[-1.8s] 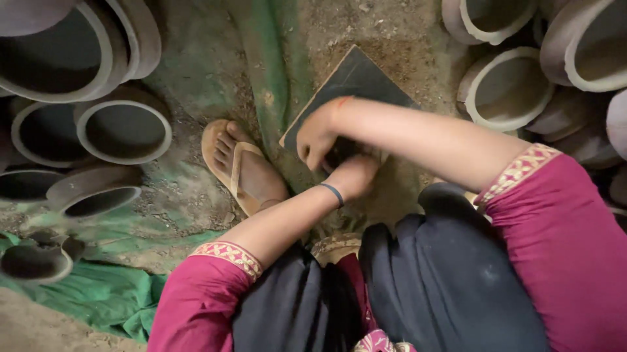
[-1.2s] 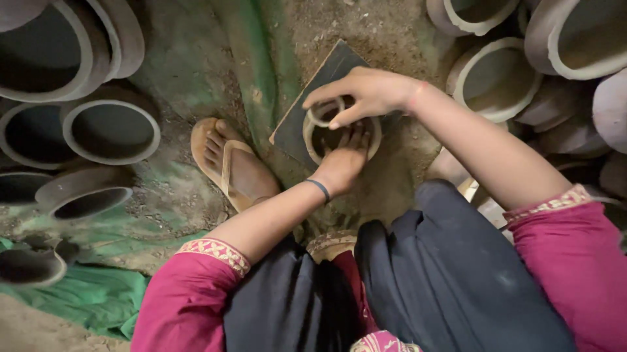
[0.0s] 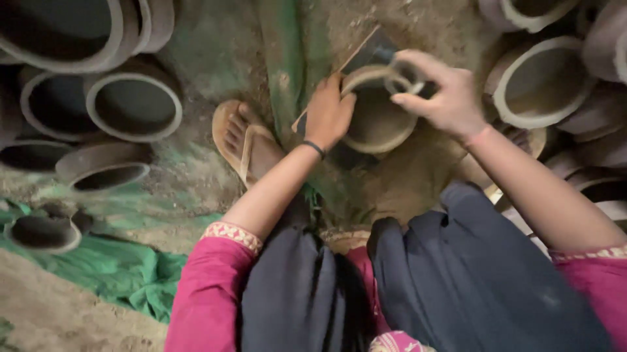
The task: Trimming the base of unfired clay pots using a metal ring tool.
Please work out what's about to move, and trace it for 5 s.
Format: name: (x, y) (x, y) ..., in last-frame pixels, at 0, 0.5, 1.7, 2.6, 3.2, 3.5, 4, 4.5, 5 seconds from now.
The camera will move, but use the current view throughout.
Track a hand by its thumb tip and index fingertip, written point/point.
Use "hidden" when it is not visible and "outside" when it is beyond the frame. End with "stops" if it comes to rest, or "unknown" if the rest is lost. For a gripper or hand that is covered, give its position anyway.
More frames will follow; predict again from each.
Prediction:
metal ring tool: (405, 78) (396, 155) (390, 152) (451, 126) (502, 292) hidden hidden hidden (454, 225)
unfired clay pot: (376, 110) (222, 55) (97, 90) stops
left hand: (348, 93)/(340, 76) (266, 88)/(251, 72) (152, 128)/(178, 126) (275, 206)/(277, 203) (280, 179)/(277, 183) (279, 171)/(279, 173) (299, 158)/(298, 160) (313, 162)/(308, 165) (396, 163)/(443, 125)
right hand: (396, 103)/(400, 58) (389, 174)/(387, 137) (385, 170)/(383, 133) (433, 143)/(447, 105) (502, 282)/(505, 283) (467, 279)/(463, 274) (429, 175)/(426, 177) (517, 262)/(514, 263) (439, 230)/(453, 193)

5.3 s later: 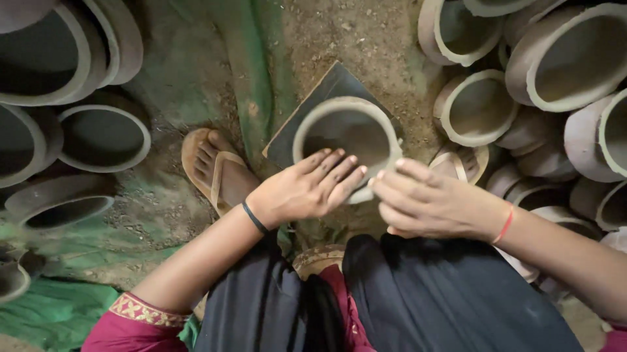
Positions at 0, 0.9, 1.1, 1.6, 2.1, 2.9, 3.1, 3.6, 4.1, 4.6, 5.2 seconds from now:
metal ring tool: (412, 205) (409, 83) (410, 85) (368, 94) (366, 81) (370, 86) (384, 76) (369, 91) (369, 98) (367, 92) (378, 68)
unfired clay pot: (346, 149) (373, 139) (370, 144) (319, 126) (330, 127) (336, 133) (331, 117) (333, 123) (333, 127) (337, 133) (344, 130)
left hand: (337, 192)/(362, 166) (344, 150)/(362, 140) (322, 132)/(353, 132) (339, 166)/(340, 152) (353, 161)/(359, 130) (341, 166)/(359, 140) (314, 159)/(339, 143) (288, 94)/(308, 83) (286, 101)/(306, 92) (288, 75)/(318, 97) (306, 55)/(331, 79)
right hand: (394, 222)/(387, 200) (433, 74)/(397, 72) (434, 82)/(407, 73) (383, 77)/(365, 87) (385, 72)/(360, 83) (383, 78)/(367, 84) (399, 71)/(379, 79) (381, 91)/(369, 95) (380, 97)/(373, 100) (364, 88)/(366, 84) (395, 56)/(379, 66)

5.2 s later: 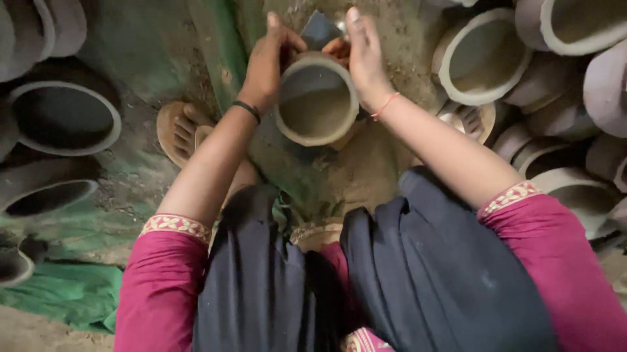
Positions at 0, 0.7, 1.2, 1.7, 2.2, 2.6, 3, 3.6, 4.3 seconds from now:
metal ring tool: (343, 29) (362, 44) (393, 45) (380, 51) (366, 61) (358, 67) (361, 62) (351, 61) (328, 53)
unfired clay pot: (315, 100) (318, 103) (300, 106) (309, 82) (317, 93) (310, 82) (315, 88) (318, 89) (320, 95)
left hand: (264, 19)/(296, 47) (279, 48)/(288, 47) (298, 152)/(293, 144) (323, 127)/(324, 97) (348, 122)/(343, 75) (353, 101)/(332, 56) (352, 108)/(339, 61) (352, 111)/(349, 69) (352, 117)/(350, 77)
right hand: (358, 13)/(345, 28) (380, 37)/(353, 51) (415, 36)/(382, 41) (401, 36)/(373, 48) (387, 47)/(357, 43) (375, 60)/(350, 49) (381, 52)/(354, 44) (364, 55)/(346, 42) (332, 44)/(314, 40)

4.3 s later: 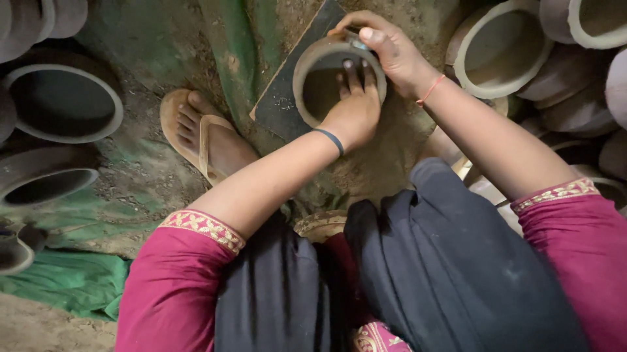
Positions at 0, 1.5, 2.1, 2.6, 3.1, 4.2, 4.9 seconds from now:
metal ring tool: (358, 40) (379, 48) (382, 50) (384, 51) (343, 43) (397, 94) (391, 64)
unfired clay pot: (339, 85) (341, 84) (353, 100) (339, 79) (339, 95) (343, 96) (348, 93)
left hand: (364, 111)/(366, 70) (372, 109)/(367, 61) (368, 126)/(382, 89) (385, 117)/(365, 61) (363, 122)/(368, 77) (357, 139)/(372, 90) (367, 122)/(378, 88)
right hand: (366, 30)/(343, 26) (394, 36)/(366, 29) (304, 96)/(299, 97) (404, 37)/(377, 27) (351, 40)/(329, 44) (391, 117)/(387, 80) (390, 73)/(383, 39)

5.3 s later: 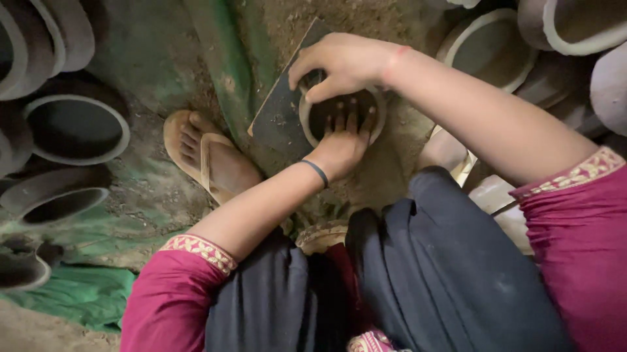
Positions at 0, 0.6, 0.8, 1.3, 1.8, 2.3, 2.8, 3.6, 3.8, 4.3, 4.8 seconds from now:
metal ring tool: (312, 81) (328, 67) (311, 82) (299, 126) (385, 105) (373, 75) (347, 35) (414, 58) (412, 55) (454, 77) (470, 129)
unfired clay pot: (342, 110) (342, 107) (342, 109) (339, 115) (339, 108) (333, 98) (318, 76) (319, 71) (322, 76) (391, 136) (395, 163)
left hand: (359, 142)/(372, 107) (358, 139)/(370, 104) (358, 139)/(370, 106) (366, 133)/(364, 106) (356, 143)/(367, 104) (336, 90)/(329, 65) (289, 62)/(292, 30) (379, 79)/(350, 66) (374, 77)/(350, 69) (351, 116)/(331, 149) (378, 166)/(331, 181)
right hand: (309, 96)/(291, 79) (331, 75)/(312, 67) (312, 89)/(296, 84) (313, 145)/(291, 137) (378, 129)/(368, 92) (372, 86)/(365, 58) (341, 70)/(333, 20) (409, 68)/(403, 52) (427, 54)/(408, 37) (472, 94)/(440, 38) (458, 164)/(443, 107)

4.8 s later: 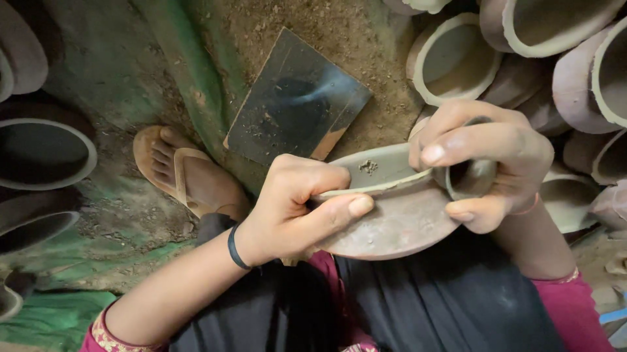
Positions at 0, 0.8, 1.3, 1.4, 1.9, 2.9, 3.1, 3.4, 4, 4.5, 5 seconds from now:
metal ring tool: (470, 171) (435, 180) (366, 172) (403, 162) (377, 158) (405, 148) (408, 151) (387, 175) (410, 86) (443, 137) (380, 175)
unfired clay pot: (387, 200) (378, 204) (364, 199) (368, 195) (362, 147) (363, 187) (364, 192) (365, 196) (356, 155) (367, 170) (362, 188)
left hand: (369, 202)/(320, 211) (341, 209)/(315, 205) (307, 178)/(354, 181) (284, 172)/(329, 191) (297, 138)/(343, 144) (313, 136)/(309, 181) (316, 138)/(312, 186) (331, 144)/(327, 184) (264, 111)/(282, 160) (299, 128)/(313, 175) (323, 138)/(328, 181)
right hand: (455, 209)/(441, 143) (418, 221)/(400, 163) (359, 211)/(324, 164) (384, 204)/(350, 160) (362, 177)/(348, 137) (389, 194)/(360, 160) (393, 199)/(364, 169) (378, 213)/(346, 191) (424, 107)/(402, 75) (412, 155)/(396, 87) (365, 212)/(333, 182)

